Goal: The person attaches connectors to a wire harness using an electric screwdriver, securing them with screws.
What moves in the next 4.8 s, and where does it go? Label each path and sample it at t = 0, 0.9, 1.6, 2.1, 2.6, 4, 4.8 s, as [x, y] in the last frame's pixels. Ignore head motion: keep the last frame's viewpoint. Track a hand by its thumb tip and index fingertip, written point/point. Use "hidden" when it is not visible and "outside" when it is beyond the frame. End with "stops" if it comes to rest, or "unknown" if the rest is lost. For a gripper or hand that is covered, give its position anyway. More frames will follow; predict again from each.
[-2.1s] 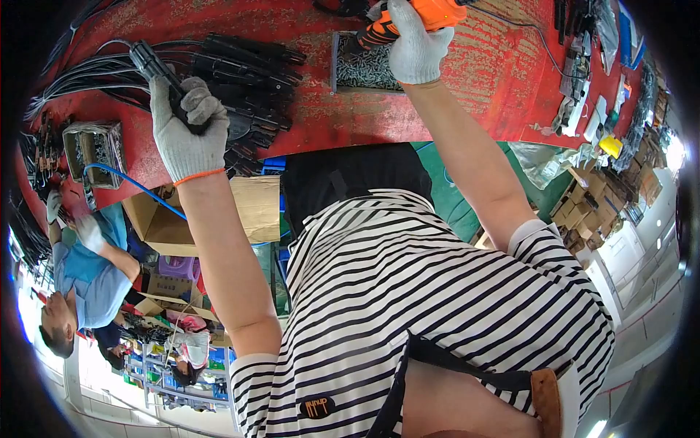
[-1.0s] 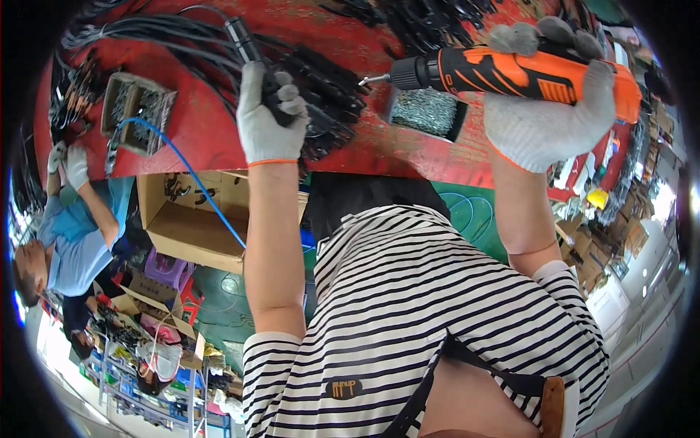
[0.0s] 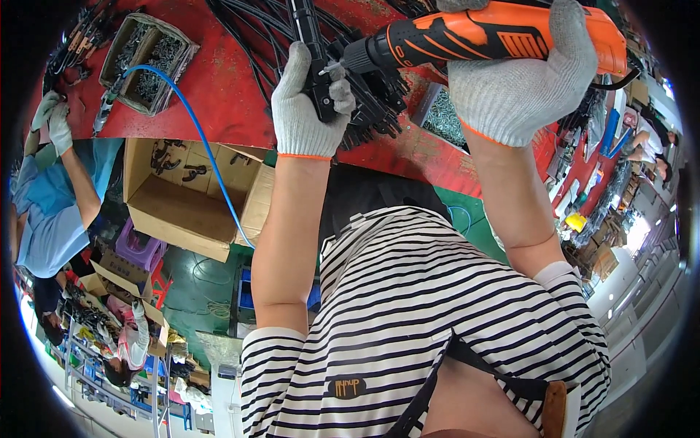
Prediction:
orange and black electric screwdriver: [487, 37] [479, 36] [476, 33] [473, 33] [471, 35] [481, 43] [466, 39]
left hand: [287, 48]/[323, 64] [281, 49]/[320, 64] [281, 50]/[320, 63] [287, 51]/[318, 65] [313, 56]/[317, 55] [289, 52]/[327, 63] [300, 55]/[315, 58]
right hand: [575, 10]/outside [570, 7]/outside [567, 0]/outside [565, 1]/outside outside [579, 9]/outside outside

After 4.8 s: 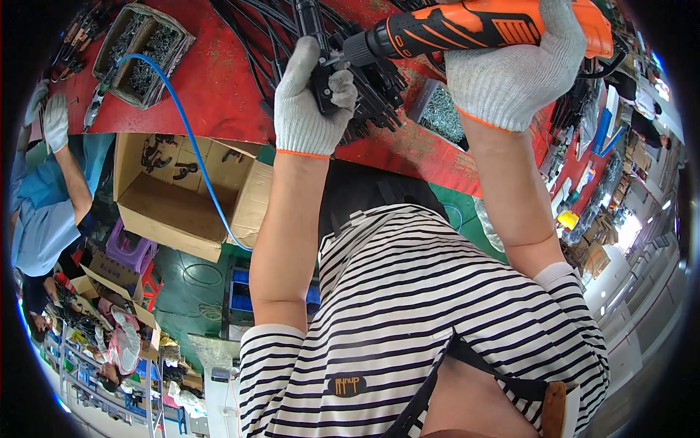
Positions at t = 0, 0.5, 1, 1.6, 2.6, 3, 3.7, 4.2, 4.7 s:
orange and black electric screwdriver: [477, 28] [478, 22] [471, 22] [448, 22] [425, 23] [527, 37] [551, 144] [558, 159] [557, 146]
black clamp connector with cable: [316, 50] [315, 50] [317, 52] [320, 52] [321, 50] [302, 43] [339, 45] [351, 35] hidden
left hand: [301, 44]/[316, 48] [305, 50]/[313, 46] [287, 43]/[325, 61] [299, 42]/[315, 58] [302, 40]/[320, 53] [278, 34]/[312, 48] [341, 41]/[341, 37] [394, 40]/[373, 36] outside
right hand: outside outside outside outside outside [618, 26]/outside [576, 138]/[576, 120] [577, 155]/[576, 144] [572, 141]/[570, 133]

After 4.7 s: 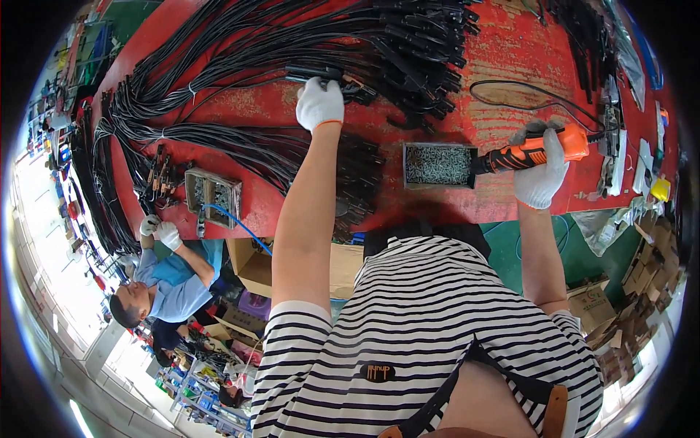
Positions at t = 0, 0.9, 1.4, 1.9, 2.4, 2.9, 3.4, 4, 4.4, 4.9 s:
orange and black electric screwdriver: [532, 152] [488, 130] [475, 134] [392, 151] [349, 187] [334, 209] [334, 215] [337, 220] [426, 172] [448, 143]
black clamp connector with cable: [330, 81] [321, 94] [331, 94] [305, 123] [283, 156] [284, 169] [292, 174] [292, 190] [275, 185] [296, 175]
left hand: [332, 83]/[321, 87] [317, 79]/[319, 88] [315, 78]/[323, 82] [276, 112]/[286, 107] [252, 142]/[265, 141] [266, 149]/[273, 149] [280, 157]/[288, 157] [285, 181]/[299, 179] [271, 186]/[278, 167] [285, 178]/[300, 180]
right hand: [548, 135]/[548, 122] [496, 112]/[496, 98] [474, 112]/[474, 101] [369, 124]/[362, 116] [331, 151]/[312, 159] [314, 189]/[305, 184] [316, 190]/[306, 186] [323, 194]/[308, 189] [422, 146]/[405, 132] [437, 134]/[446, 118]

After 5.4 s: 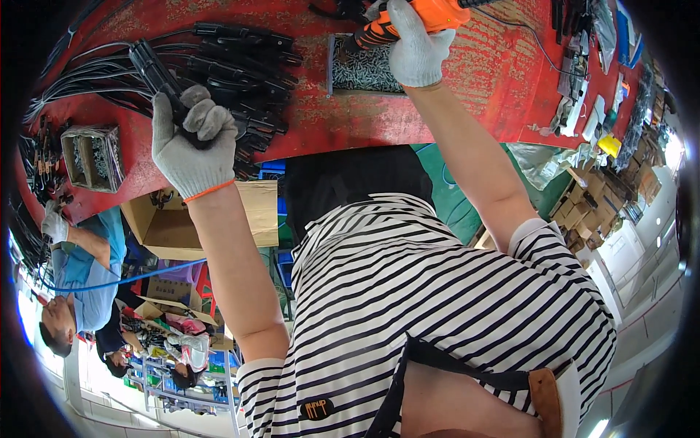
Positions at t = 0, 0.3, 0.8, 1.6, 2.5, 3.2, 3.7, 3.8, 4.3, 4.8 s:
orange and black electric screwdriver: [405, 22] [401, 19] [396, 19] [419, 22] [111, 98] [108, 103] [93, 123] [81, 145] [53, 227] [33, 251]
black clamp connector with cable: [171, 92] [173, 93] [171, 94] [170, 98] [149, 118] [145, 125] [145, 127] [147, 125] [158, 118] [143, 130]
left hand: [154, 100]/[176, 96] [156, 102]/[179, 98] [156, 102]/[177, 85] [152, 103]/[174, 94] [137, 128]/[161, 120] [132, 135]/[148, 125] [131, 131]/[153, 126] [135, 130]/[152, 124] [145, 125]/[153, 107] [132, 137]/[135, 110]
right hand: [394, 4]/outside [384, 4]/outside outside [429, 2]/outside unknown

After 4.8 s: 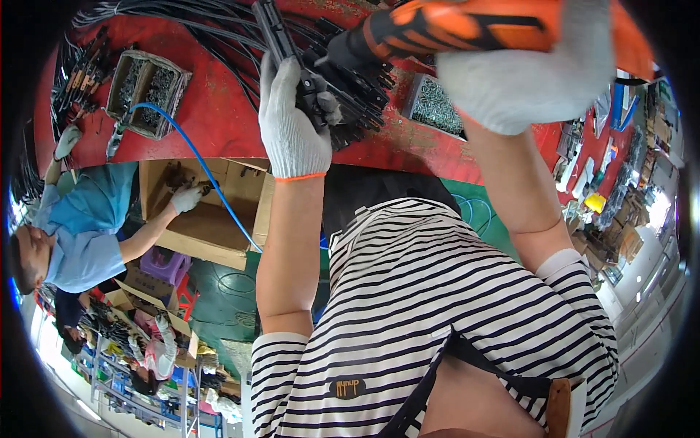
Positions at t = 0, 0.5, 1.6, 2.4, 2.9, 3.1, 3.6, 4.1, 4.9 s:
orange and black electric screwdriver: [481, 28] [576, 109] [501, 70] [425, 83] [417, 101] [414, 105] [423, 108] [427, 112] [506, 89]
black clamp connector with cable: [293, 68] [342, 59] hidden hidden hidden hidden hidden hidden hidden
black clamp connector with cable: hidden outside outside [341, 10] [331, 16] [327, 17] [345, 26] [347, 30] [330, 60]
left hand: [286, 65]/[288, 49] [376, 64]/[359, 62] outside outside/[314, 1] [296, 5]/[324, 8] [296, 5]/[321, 8] [343, 17]/[359, 26] [343, 16]/[371, 29] [310, 53]/[326, 41]
right hand: outside [609, 115]/[606, 94] [492, 55]/[480, 38] [430, 33]/[402, 35] [438, 28]/[392, 30] [436, 30]/[391, 32] [444, 33]/[400, 37] [449, 37]/[414, 45] [508, 76]/[516, 68]

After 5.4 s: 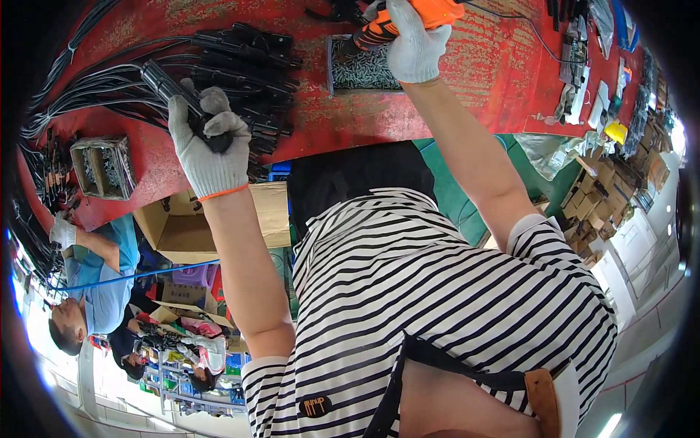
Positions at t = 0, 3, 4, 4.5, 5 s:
orange and black electric screwdriver: [400, 22] hidden [101, 205] [465, 45] [449, 41]
black clamp connector with cable: [186, 105] [163, 150] [164, 148] [161, 166] [165, 152]
left hand: [170, 101]/[185, 79] [141, 157]/[177, 145] [145, 153]/[176, 146] [154, 177]/[170, 164] [148, 161]/[168, 143]

